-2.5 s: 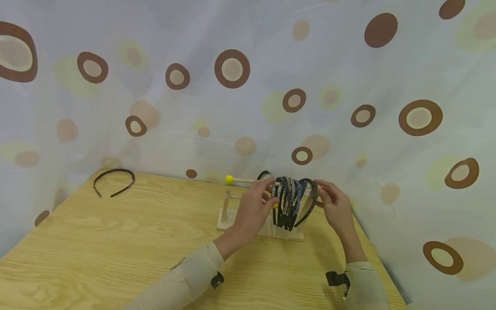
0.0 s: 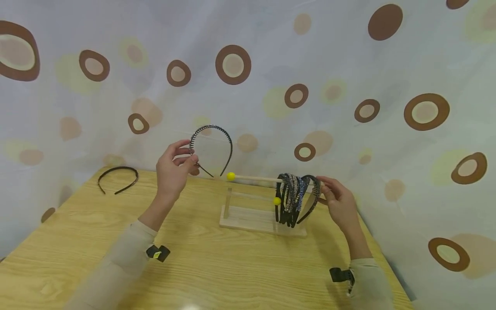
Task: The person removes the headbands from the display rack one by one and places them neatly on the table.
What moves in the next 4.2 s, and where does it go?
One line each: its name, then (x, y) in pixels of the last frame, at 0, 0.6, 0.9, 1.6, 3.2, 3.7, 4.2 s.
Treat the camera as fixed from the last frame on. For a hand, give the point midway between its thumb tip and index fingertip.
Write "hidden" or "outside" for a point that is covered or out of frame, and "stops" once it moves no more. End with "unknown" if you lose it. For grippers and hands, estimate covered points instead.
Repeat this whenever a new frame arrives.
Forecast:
black toothed headband with silver rhinestones: (212, 151) (167, 168) (151, 185) (122, 193) (88, 207) (86, 211) (85, 211)
left hand: (202, 148) (160, 162) (145, 174) (118, 182) (85, 197) (83, 201) unknown

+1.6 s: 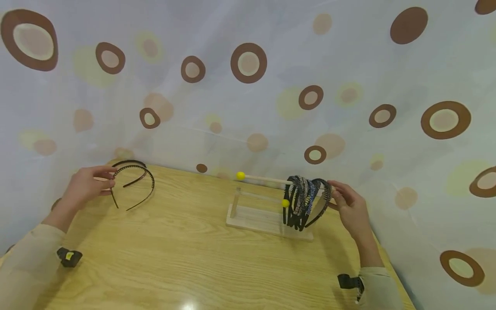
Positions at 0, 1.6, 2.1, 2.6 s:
black toothed headband with silver rhinestones: (133, 187) (98, 200) (97, 203) (95, 203)
left hand: (128, 176) (95, 189) (93, 193) unknown

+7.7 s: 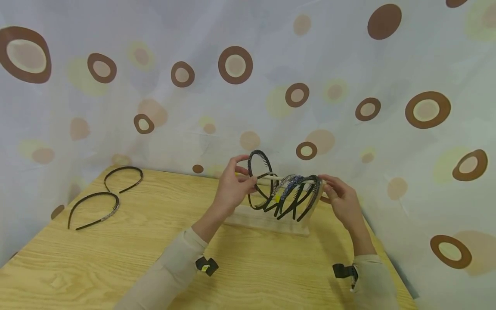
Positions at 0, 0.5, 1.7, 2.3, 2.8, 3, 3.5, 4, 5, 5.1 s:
dark toothed headband: (260, 174) (257, 169) (220, 147) (197, 148) (178, 165) (171, 175) (162, 183) stops
left hand: (259, 167) (255, 163) (214, 146) (188, 145) (172, 156) (166, 164) (158, 172) (155, 172) (206, 195) (216, 202)

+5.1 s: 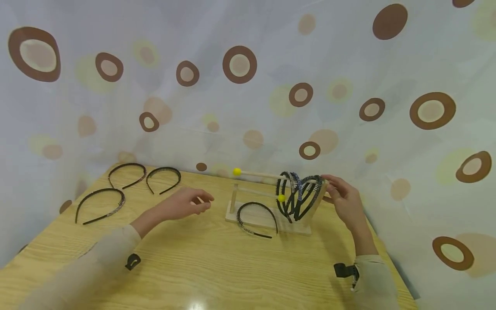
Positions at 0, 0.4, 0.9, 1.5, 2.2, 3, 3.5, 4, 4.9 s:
black toothed headband with pale rhinestones: (257, 220) (257, 220) (259, 221) (263, 214) (259, 235) (236, 219) (226, 201) (221, 192) (197, 183)
left hand: (220, 200) (253, 222) (256, 230) (262, 214) (268, 210) (248, 201) (238, 178) (228, 170) (204, 159)

